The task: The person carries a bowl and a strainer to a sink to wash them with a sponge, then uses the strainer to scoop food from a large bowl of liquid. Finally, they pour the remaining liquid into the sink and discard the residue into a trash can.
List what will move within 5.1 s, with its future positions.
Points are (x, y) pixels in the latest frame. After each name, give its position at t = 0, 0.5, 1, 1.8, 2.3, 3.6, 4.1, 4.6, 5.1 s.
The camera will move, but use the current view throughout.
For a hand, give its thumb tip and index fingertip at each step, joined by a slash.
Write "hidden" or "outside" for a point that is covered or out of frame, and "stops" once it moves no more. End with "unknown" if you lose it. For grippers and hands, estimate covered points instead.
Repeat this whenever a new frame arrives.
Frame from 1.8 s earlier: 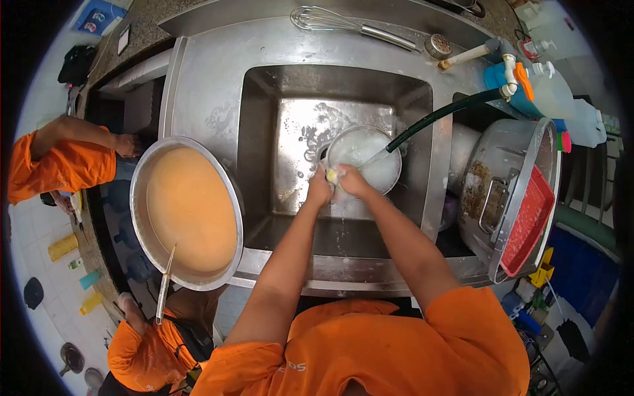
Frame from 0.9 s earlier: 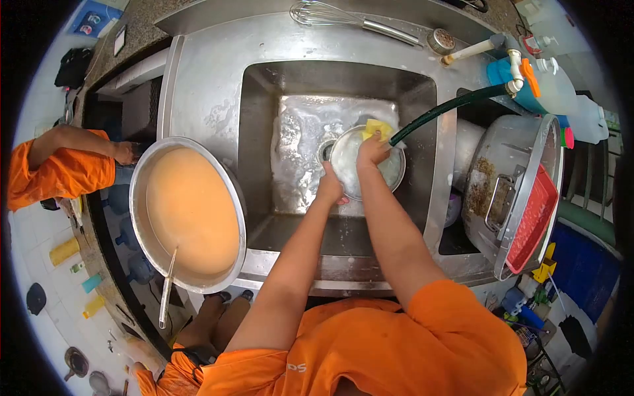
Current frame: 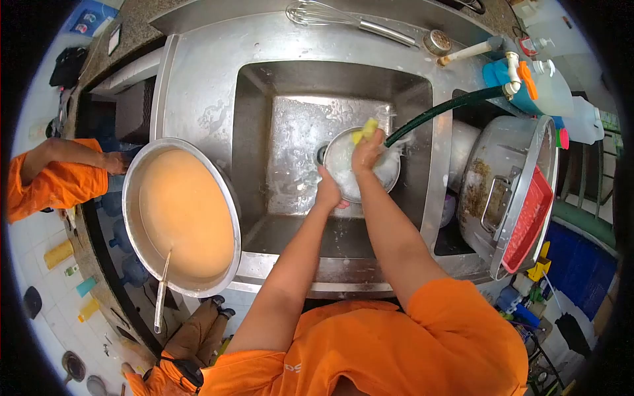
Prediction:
small metal pot with burnt bottom: (359, 165) (360, 164) (360, 162) (363, 162) (366, 171) (364, 175) stops
left hand: (334, 187)/(322, 168) (329, 179)/(320, 159) (327, 177)/(317, 160) (327, 166)/(322, 164) stops
right hand: (360, 136)/(366, 131) (371, 182)/(374, 180) (355, 173)/(360, 167) (340, 167)/(342, 164) (349, 177)/(348, 174) (366, 188)/(370, 188) (365, 195)/(367, 189) (380, 163)/(378, 162) (355, 143)/(361, 141)

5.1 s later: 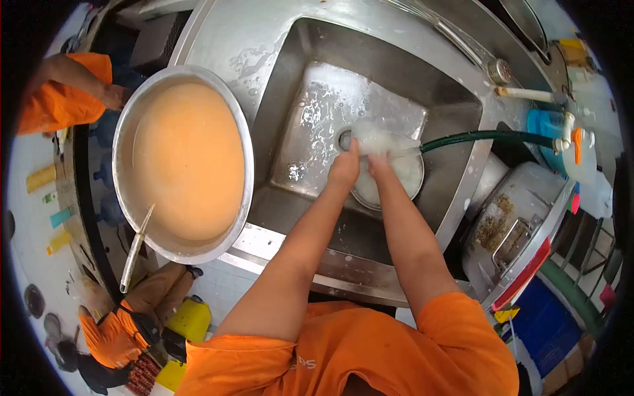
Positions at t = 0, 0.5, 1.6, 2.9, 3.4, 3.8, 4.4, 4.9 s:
small metal pot with burnt bottom: (389, 174) (392, 172) (388, 165) (391, 165) (394, 155) (390, 148) (387, 153) (388, 158)
yellow sponge: hidden (385, 134) (389, 127) hidden (372, 180) (380, 173) (392, 160) (403, 148)
left hand: (352, 155)/(351, 146) (357, 153)/(354, 148) (354, 146)/(348, 142) (358, 148)/(353, 148) (358, 147)/(350, 139) (358, 147)/(352, 133) (356, 150)/(354, 136) (372, 199)/(377, 185)
right hand: (386, 137)/(391, 137) (385, 133)/(390, 129) (386, 118)/(386, 125) (388, 145)/(388, 140) (379, 186)/(379, 180) (366, 158)/(367, 154) (393, 137)/(386, 134) (405, 145)/(404, 146)

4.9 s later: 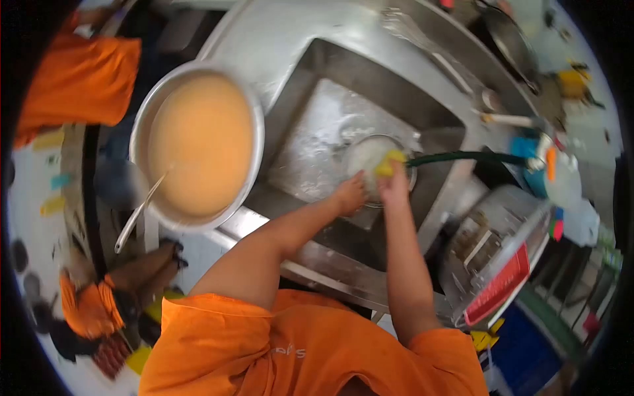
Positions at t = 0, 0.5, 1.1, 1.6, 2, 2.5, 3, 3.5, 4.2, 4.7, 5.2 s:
small metal pot with burnt bottom: (376, 170) (392, 157) (374, 182) (359, 170) (388, 193) (383, 204) (391, 169) (387, 230) (394, 244) (380, 166) (418, 174)
yellow sponge: (390, 162) (538, 209) (574, 203) (591, 200) (474, 163) (385, 126) (440, 212) (390, 159) (409, 157) (358, 215) (367, 245)
left hand: (358, 206)/(363, 194) (392, 189)/(388, 185) (349, 159)/(355, 167) (302, 168)/(329, 160) (352, 168)/(372, 171) (364, 169)/(368, 174) (333, 152)/(360, 147) (385, 238)/(383, 216) (387, 248)/(393, 215) (312, 152)/(340, 140) (346, 171)/(359, 174)
right hand: (392, 159)/(392, 160) (552, 213)/(547, 205) (549, 181)/(547, 177) (599, 205)/(590, 186) (481, 172)/(484, 139) (380, 165)/(389, 147) (438, 213)/(457, 202) (379, 189)/(394, 158) (411, 179)/(411, 169) (384, 210)/(382, 201) (453, 221)/(447, 187)

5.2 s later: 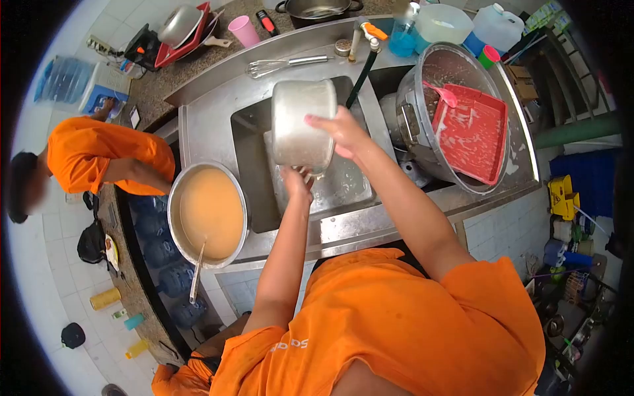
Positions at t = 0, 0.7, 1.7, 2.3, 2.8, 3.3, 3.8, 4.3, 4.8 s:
small metal pot with burnt bottom: (303, 125) (385, 178) (394, 181) (395, 183) (357, 152) (290, 118) (335, 161) (323, 96) (488, 94)
yellow sponge: (335, 189) (362, 207) (383, 176) (386, 160) (328, 177) (332, 146) (300, 119) (416, 85) (533, 100)
left hand: (284, 160)/(297, 157) (343, 175)/(345, 152) (346, 172)/(351, 153) (348, 171)/(353, 153) (318, 159)/(319, 152) (256, 152)/(270, 140) (300, 140)/(310, 144) (298, 141)/(310, 125) (330, 152)/(319, 151)
right hand: (309, 121)/(303, 114) (365, 222)/(371, 215) (386, 180)/(385, 175) (388, 171)/(390, 164) (317, 145)/(302, 151) (327, 96)/(309, 105) (307, 125)/(305, 118) (405, 83)/(393, 73) (519, 91)/(511, 90)

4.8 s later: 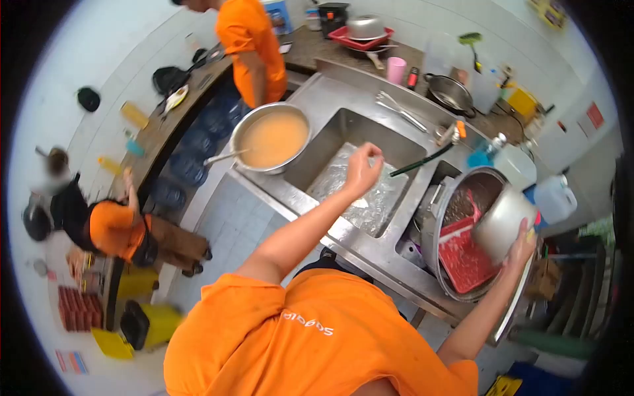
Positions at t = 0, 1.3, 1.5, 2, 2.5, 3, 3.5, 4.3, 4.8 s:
small metal pot with burnt bottom: (505, 226) (466, 243) stops
yellow sponge: (531, 235) (532, 166) (543, 158) (515, 164) (513, 164) (512, 160) stops
long-handled wire strainer: (229, 155) (254, 125) (264, 130) (258, 136) (255, 144) (257, 145) stops
left hand: (380, 157)/(376, 151) (217, 115)/(206, 114) (228, 121)/(217, 119) (219, 141)/(202, 150) (221, 152)/(205, 164) (223, 160)/(210, 171) (224, 166)/(216, 178) (221, 181)/(221, 189) (221, 179)/(221, 187)
right hand: (523, 219)/(519, 220) (526, 164)/(529, 164) (538, 156)/(543, 153) (516, 163)/(519, 163) (512, 165)/(515, 166) (513, 162)/(517, 160) stops

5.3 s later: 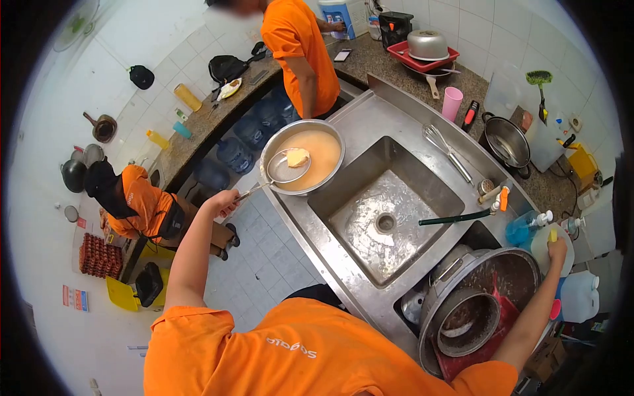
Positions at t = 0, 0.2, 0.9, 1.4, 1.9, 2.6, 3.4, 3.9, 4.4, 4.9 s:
yellow sponge: (553, 236) (553, 236) (553, 236) (552, 242) (532, 243) (469, 242) (417, 217) (554, 244) hidden hidden
long-handled wire strainer: (278, 172) (278, 171) (281, 174) (269, 185) stops
left hand: (237, 197)/(236, 206) (238, 196)/(236, 204) (237, 192)/(237, 198) (244, 234)/(250, 244) (310, 256)/(312, 259) (423, 223)/(431, 234) (409, 222)/(419, 229) (415, 218)/(418, 223) (418, 221)/(424, 225) (414, 213)/(418, 226)
right hand: (551, 241)/(556, 239) (552, 241)/(556, 239) (552, 241)/(556, 239) (555, 242)/(557, 240) (542, 249)/(542, 244) (466, 240)/(473, 221) (415, 223)/(426, 217) (570, 235)/(577, 245) (406, 218)/(410, 218) (402, 209)/(408, 214)

